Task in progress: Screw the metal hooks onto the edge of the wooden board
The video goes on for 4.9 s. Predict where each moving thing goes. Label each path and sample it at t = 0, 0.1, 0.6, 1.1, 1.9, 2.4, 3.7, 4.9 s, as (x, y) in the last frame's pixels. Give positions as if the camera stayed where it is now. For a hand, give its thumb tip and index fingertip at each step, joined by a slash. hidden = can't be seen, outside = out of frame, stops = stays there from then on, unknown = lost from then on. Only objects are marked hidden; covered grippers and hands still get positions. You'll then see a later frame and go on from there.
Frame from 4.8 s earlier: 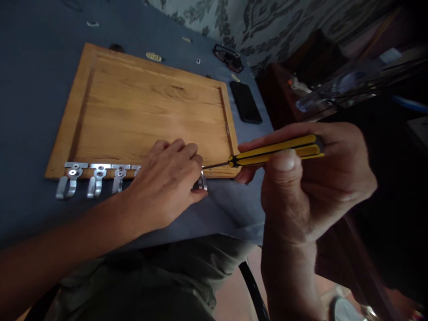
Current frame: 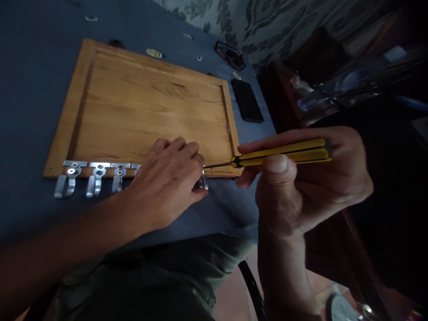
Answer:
yellow and black screwdriver: (270, 157) (269, 157) (268, 162) (281, 168) (268, 162) (286, 171) (273, 158) (271, 150)
right hand: (260, 149)/(253, 146) (259, 147)/(252, 149) (253, 146)/(259, 154) (313, 146)/(287, 159) (257, 139)/(259, 151) (308, 155)/(281, 164) (283, 146)/(269, 143) (298, 133)/(276, 141)

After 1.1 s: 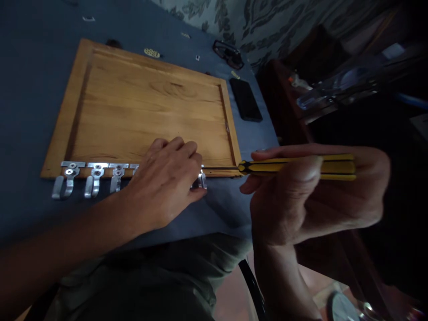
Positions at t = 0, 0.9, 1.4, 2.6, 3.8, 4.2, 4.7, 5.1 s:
yellow and black screwdriver: (278, 166) (264, 160) (283, 169) (269, 156) (268, 148) (265, 148) (266, 151) (267, 154)
right hand: (308, 144)/(284, 157) (253, 137)/(256, 150) (303, 152)/(278, 162) (278, 144)/(266, 141) (293, 131)/(273, 139) (284, 134)/(272, 136) (275, 143)/(271, 137) (279, 149)/(267, 140)

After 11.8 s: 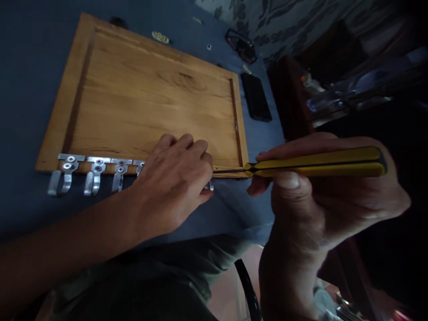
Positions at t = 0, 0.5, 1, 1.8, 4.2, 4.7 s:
yellow and black screwdriver: hidden hidden (297, 157) hidden (346, 170) (296, 170)

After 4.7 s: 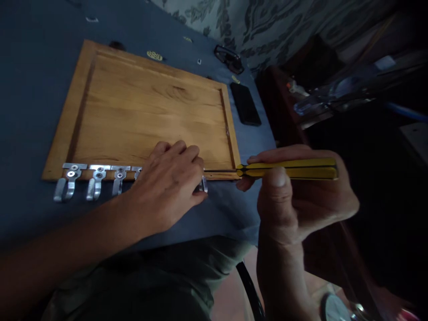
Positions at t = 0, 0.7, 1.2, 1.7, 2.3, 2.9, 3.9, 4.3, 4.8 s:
yellow and black screwdriver: (272, 169) (265, 161) (285, 169) (273, 166) (275, 167) (276, 169) (279, 177) (272, 173) (274, 165)
left hand: (200, 186)/(193, 179) (200, 189)/(194, 173) (197, 189)/(190, 175) (198, 186)/(191, 176) (168, 154)/(173, 165) (207, 200)/(193, 174) (205, 187)/(193, 180) (205, 187)/(192, 184) (204, 187)/(192, 184)
right hand: (260, 167)/(261, 162) (235, 157)/(247, 159) (279, 159)/(278, 161) (263, 158)/(264, 164) (259, 163)/(258, 169) (250, 165)/(261, 168) (274, 169)/(274, 170) (263, 166)/(265, 167) (267, 159)/(266, 158)

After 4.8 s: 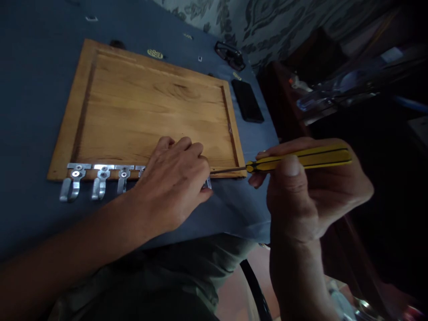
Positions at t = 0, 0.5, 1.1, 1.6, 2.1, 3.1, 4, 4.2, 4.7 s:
yellow and black screwdriver: (281, 161) (280, 157) (280, 160) (278, 162) (279, 162) (304, 176) (291, 171) (282, 168) (283, 166)
left hand: (208, 185)/(195, 182) (209, 186)/(195, 180) (208, 185)/(195, 180) (209, 185)/(196, 182) (207, 184)/(196, 181) (203, 189)/(191, 175) (203, 187)/(195, 176) (203, 184)/(196, 174) (202, 190)/(195, 172)
right hand: (274, 156)/(272, 154) (280, 153)/(272, 146) (272, 158)/(269, 150) (260, 163)/(264, 153) (250, 160)/(266, 158) (309, 168)/(305, 172) (292, 161)/(285, 164) (280, 161)/(279, 160) (268, 159)/(277, 159)

